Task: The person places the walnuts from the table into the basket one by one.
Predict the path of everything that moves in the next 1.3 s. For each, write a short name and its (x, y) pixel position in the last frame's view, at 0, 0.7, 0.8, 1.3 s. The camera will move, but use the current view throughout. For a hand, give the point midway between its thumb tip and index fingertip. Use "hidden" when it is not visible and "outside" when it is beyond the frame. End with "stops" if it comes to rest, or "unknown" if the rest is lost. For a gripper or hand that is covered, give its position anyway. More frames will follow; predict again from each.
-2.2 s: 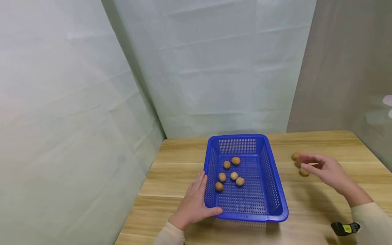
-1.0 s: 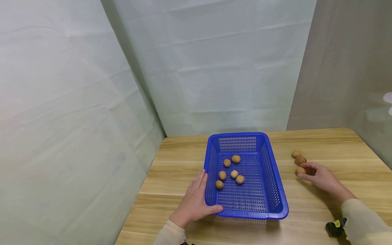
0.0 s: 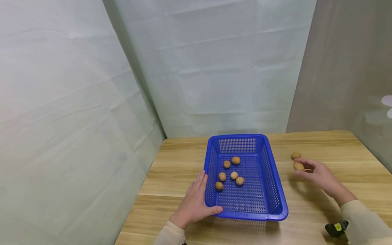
golden oval walnut: (298, 166) (275, 156) (269, 156) (248, 157)
right hand: (290, 166) (267, 157) (261, 157) (240, 158)

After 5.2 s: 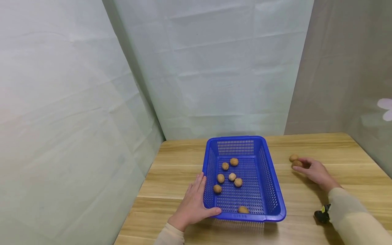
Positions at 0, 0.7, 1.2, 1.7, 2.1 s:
dark brown walnut: (297, 165) (297, 167) (295, 157) (273, 143) (250, 139)
right hand: (290, 163) (289, 166) (288, 156) (264, 143) (243, 139)

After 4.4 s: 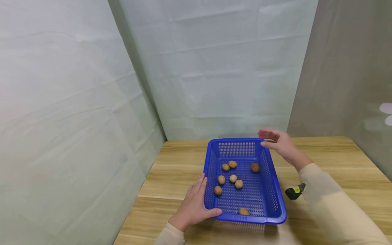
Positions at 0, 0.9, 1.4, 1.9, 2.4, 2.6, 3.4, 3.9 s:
tan oval walnut: hidden (294, 160) (294, 160) (293, 161) (293, 162) (293, 163) (281, 147) (260, 140)

